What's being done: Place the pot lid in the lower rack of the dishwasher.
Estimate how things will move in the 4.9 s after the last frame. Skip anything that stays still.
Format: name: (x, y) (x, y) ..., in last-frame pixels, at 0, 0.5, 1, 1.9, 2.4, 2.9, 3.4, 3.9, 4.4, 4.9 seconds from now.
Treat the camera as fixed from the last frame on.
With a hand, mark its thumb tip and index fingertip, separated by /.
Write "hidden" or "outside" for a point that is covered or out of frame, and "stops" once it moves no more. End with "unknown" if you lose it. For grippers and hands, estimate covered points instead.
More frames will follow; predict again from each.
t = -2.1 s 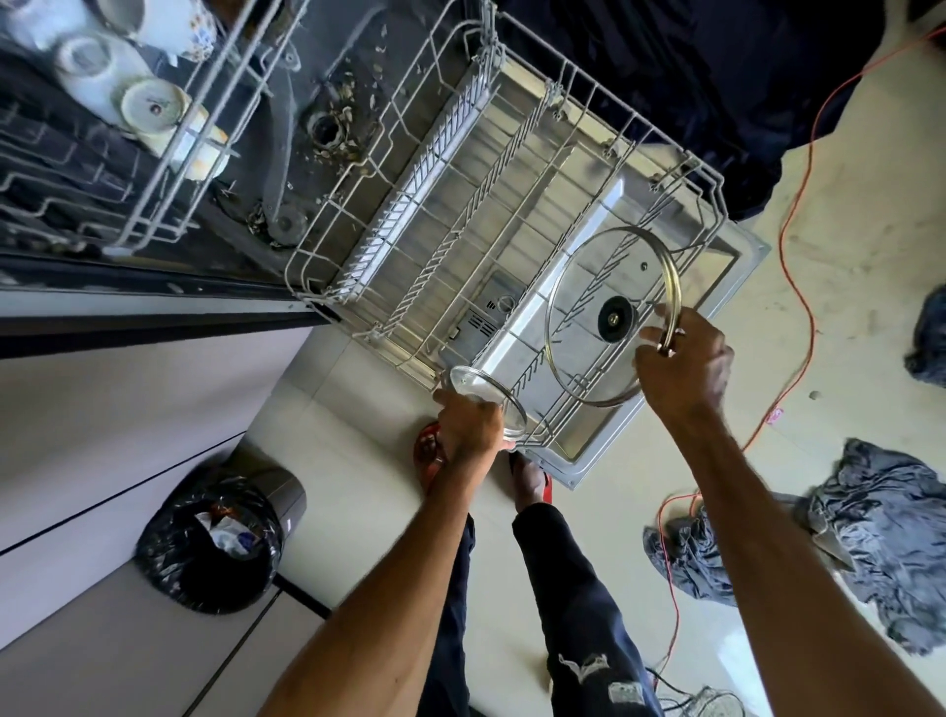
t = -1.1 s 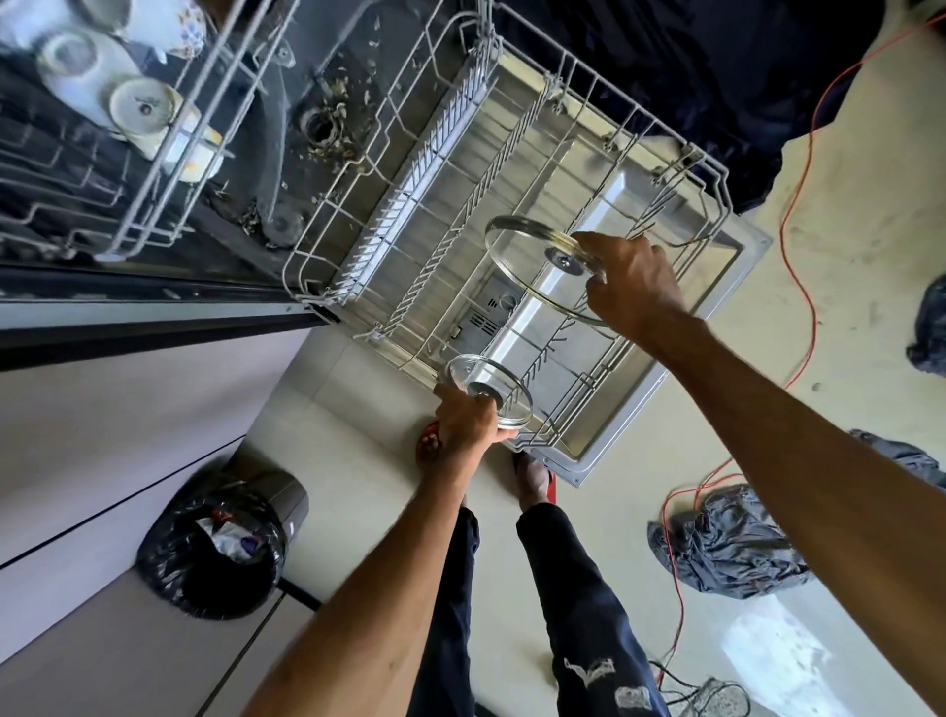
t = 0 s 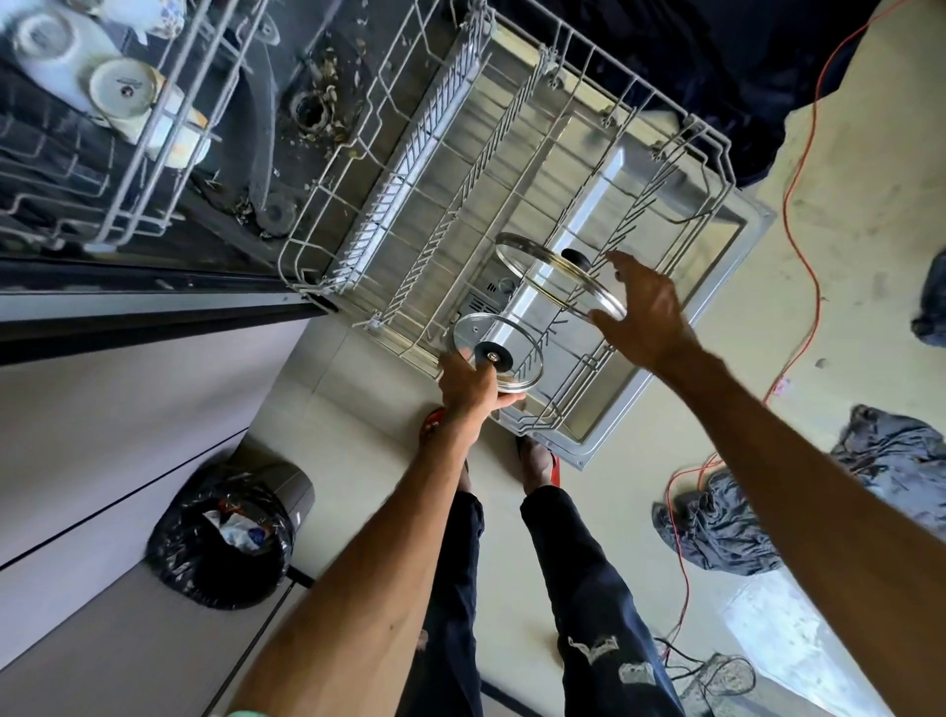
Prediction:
smallest glass lid: (497, 352) (497, 352) (508, 337) (516, 322) (509, 327) stops
left hand: (487, 366)/(471, 351) (498, 368)/(479, 348) (516, 351)/(488, 334) (521, 336)/(521, 343) (401, 426)/(416, 435) unknown
right hand: (591, 300)/(616, 253) (591, 400)/(575, 380) (599, 401)/(583, 384) (599, 390)/(579, 377) (525, 419)/(502, 420) unknown

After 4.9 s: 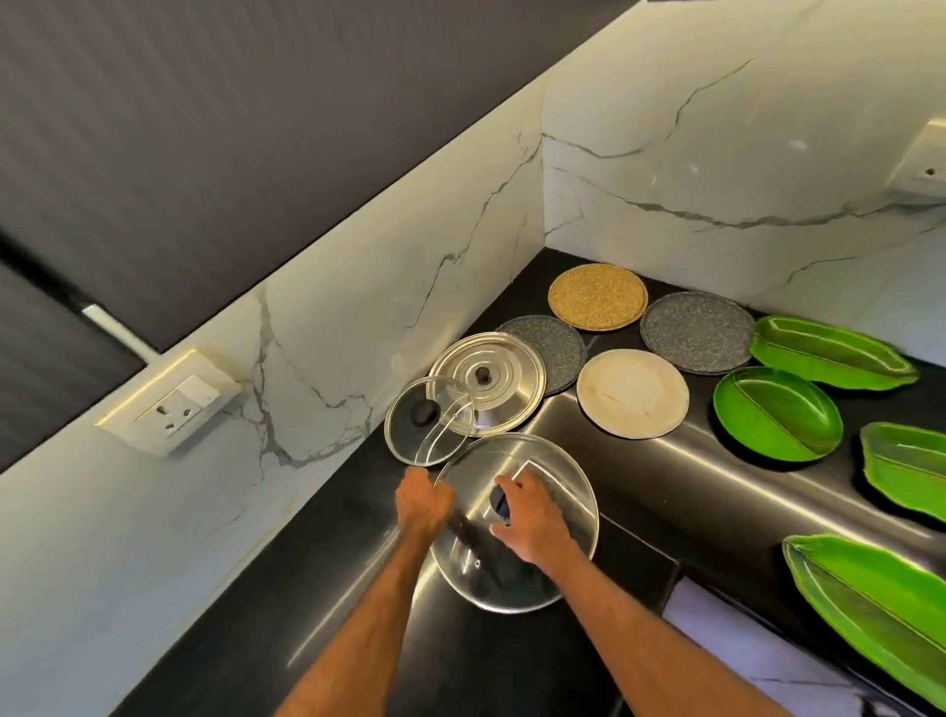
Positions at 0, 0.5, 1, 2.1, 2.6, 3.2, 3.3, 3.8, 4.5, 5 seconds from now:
large glass lid with blue knob: (513, 522) (554, 515) (587, 496) outside hidden outside outside outside outside outside
small glass lid with big black knob: (429, 420) (428, 420) (418, 418) outside outside outside outside outside outside outside
left hand: (438, 492)/(434, 492) (432, 446)/(431, 464) (420, 440)/(425, 436) outside outside outside outside outside outside outside
right hand: (491, 522)/(501, 475) (544, 521)/(547, 484) (585, 514)/(584, 475) outside unknown

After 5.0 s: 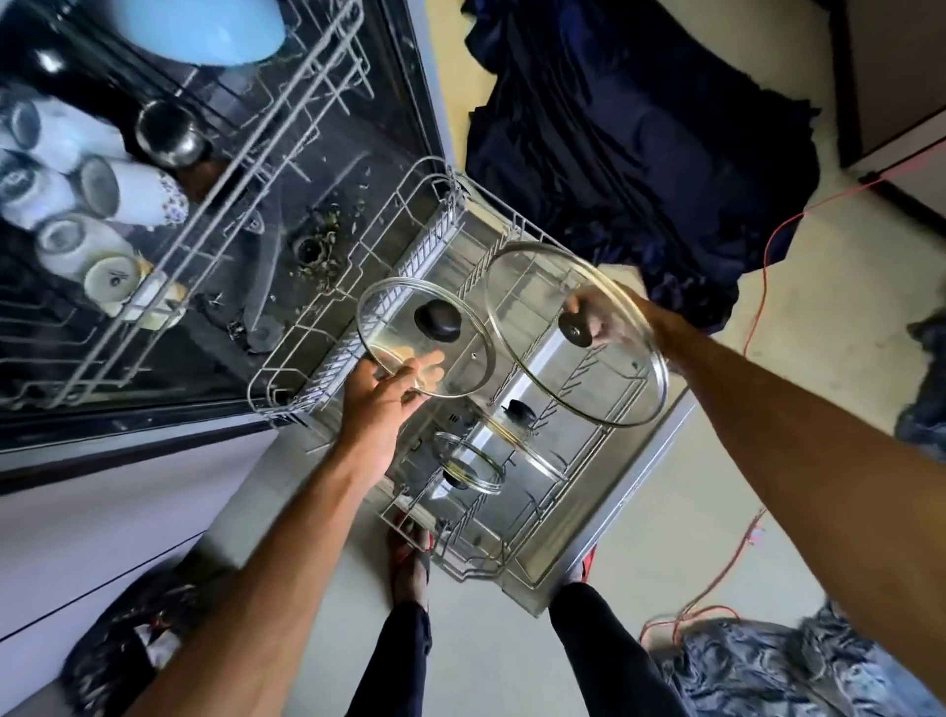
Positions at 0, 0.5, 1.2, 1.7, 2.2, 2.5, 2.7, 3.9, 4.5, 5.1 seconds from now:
large glass lid with blue knob: (575, 334) (584, 354) (574, 363) (539, 366) (543, 374) stops
small glass lid with big black knob: (426, 337) (427, 329) (432, 340) (388, 360) (465, 281) (602, 252) (603, 298) (548, 334) (573, 305) (559, 322)
left hand: (424, 369)/(410, 362) (426, 362)/(413, 357) (436, 368)/(424, 358) (394, 390)/(387, 380) (468, 301)/(454, 298) (580, 241)/(567, 251) (546, 331)/(517, 335) (537, 343)/(526, 340) (541, 340)/(516, 313) (541, 342)/(516, 312)
right hand: (571, 301)/(570, 311) (570, 325)/(579, 341) (595, 379)/(602, 338) (578, 383)/(559, 351) (523, 354)/(559, 244) (649, 273)/(635, 264) (641, 300)/(637, 302) (581, 350)/(590, 350) (621, 326)/(620, 332) (595, 325)/(604, 327)

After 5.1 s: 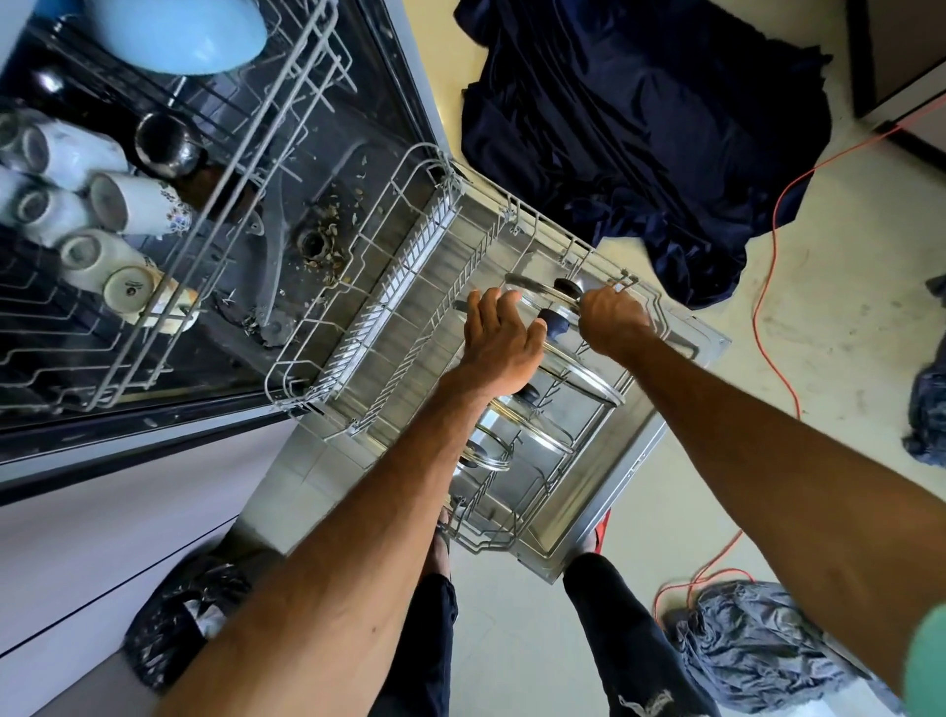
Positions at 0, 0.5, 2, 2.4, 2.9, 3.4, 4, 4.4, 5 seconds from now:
small glass lid with big black knob: (554, 303) (551, 307) (608, 294) (610, 295) (606, 309) (590, 307) (583, 311) (576, 304) (576, 304)
left hand: (537, 324)/(513, 295) (539, 321)/(514, 306) (566, 374)/(546, 315) (559, 376)/(547, 320) (563, 373)/(550, 318) (564, 374)/(550, 317) (567, 379)/(543, 304) (539, 413)/(512, 327) unknown
right hand: (592, 303)/(602, 304) (629, 354)/(631, 337) (614, 277)/(650, 282) (612, 278)/(650, 287) (611, 293)/(643, 296) (605, 289)/(619, 286) (602, 329)/(625, 308) (616, 312)/(625, 298) unknown

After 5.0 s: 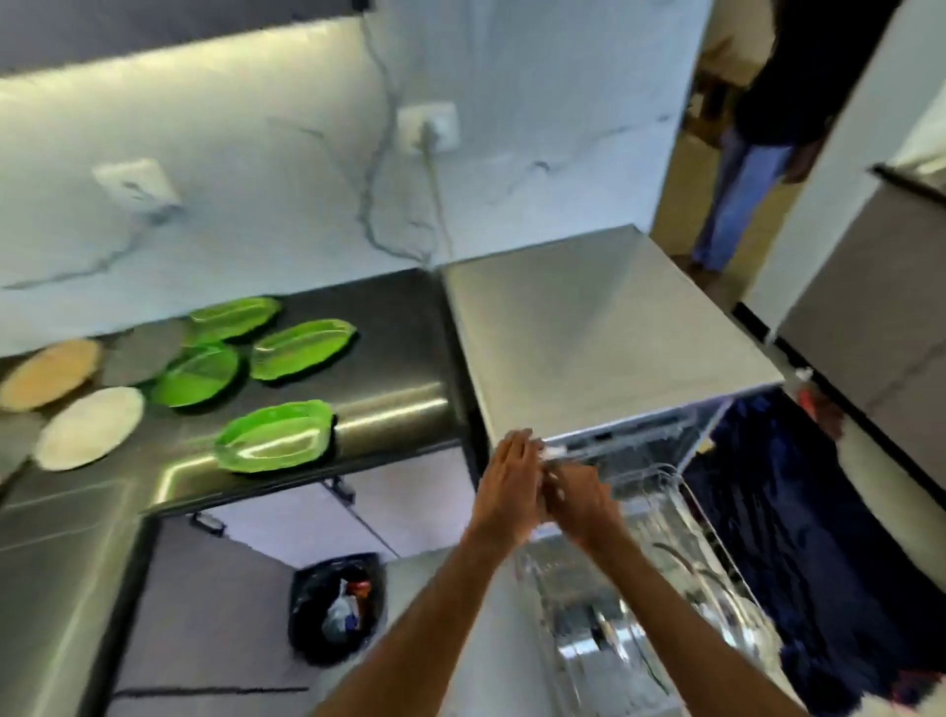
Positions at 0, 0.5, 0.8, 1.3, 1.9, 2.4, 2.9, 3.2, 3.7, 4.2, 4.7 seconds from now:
stainless steel lid: hidden outside outside outside outside outside outside (110, 447) (436, 509) (638, 636) (606, 645)
left hand: (541, 490)/(536, 448) (37, 634)/(64, 598) outside (14, 647)/(20, 631) outside outside outside (88, 478)/(72, 459) (406, 537)/(409, 522) (548, 641)/(551, 639) (581, 607)/(581, 622)
right hand: (544, 476)/(548, 486) (146, 562)/(147, 555) (44, 586)/(51, 587) (80, 570)/(88, 527) (46, 549)/(44, 528) (43, 539)/(46, 531) (50, 451)/(44, 491) (130, 491)/(147, 493) (483, 588)/(477, 580) outside/(658, 691) (627, 708)/(625, 697)

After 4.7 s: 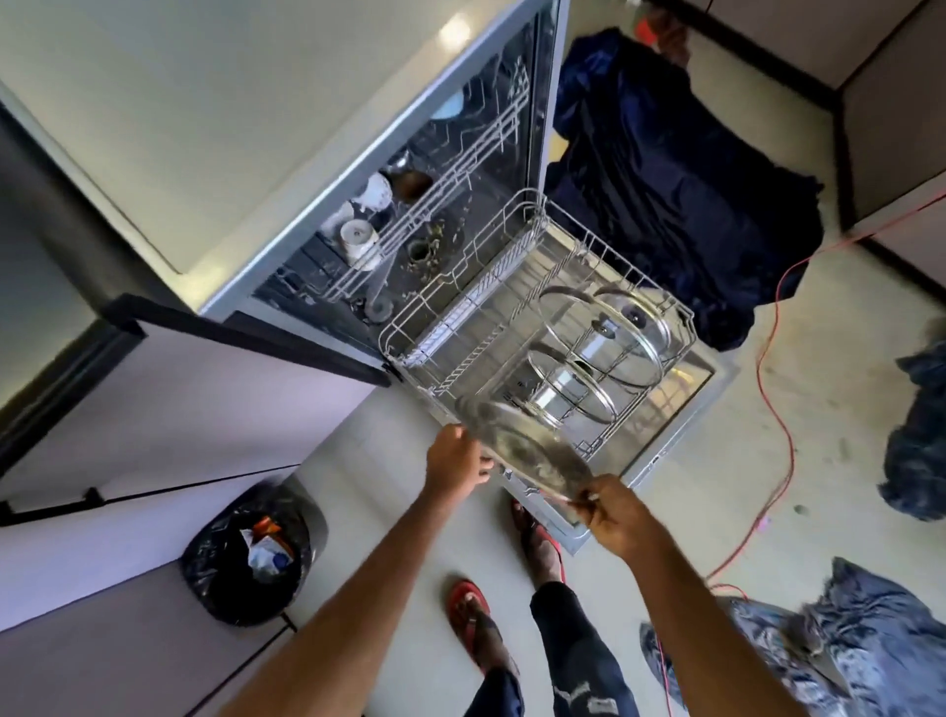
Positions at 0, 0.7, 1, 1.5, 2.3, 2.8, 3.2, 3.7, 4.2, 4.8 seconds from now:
stainless steel lid: (525, 446) (516, 441) (527, 380) (579, 296) (720, 214) (659, 258) (658, 271) (655, 285) (663, 284) (673, 286)
left hand: (478, 428)/(485, 444) (500, 434)/(483, 431) (514, 362)/(505, 358) (587, 318)/(585, 286) (630, 277)/(631, 237) (605, 366)/(618, 301) (610, 362)/(622, 297) (608, 364)/(624, 298) (609, 367)/(619, 300) (605, 383)/(598, 322)
right hand: (571, 495)/(565, 483) (555, 480)/(549, 471) (579, 434)/(576, 394) (602, 346)/(630, 324) (780, 245)/(771, 239) (707, 264)/(694, 249) (695, 276)/(686, 259) (688, 300)/(687, 290) (703, 297)/(705, 283) (706, 315)/(696, 307)

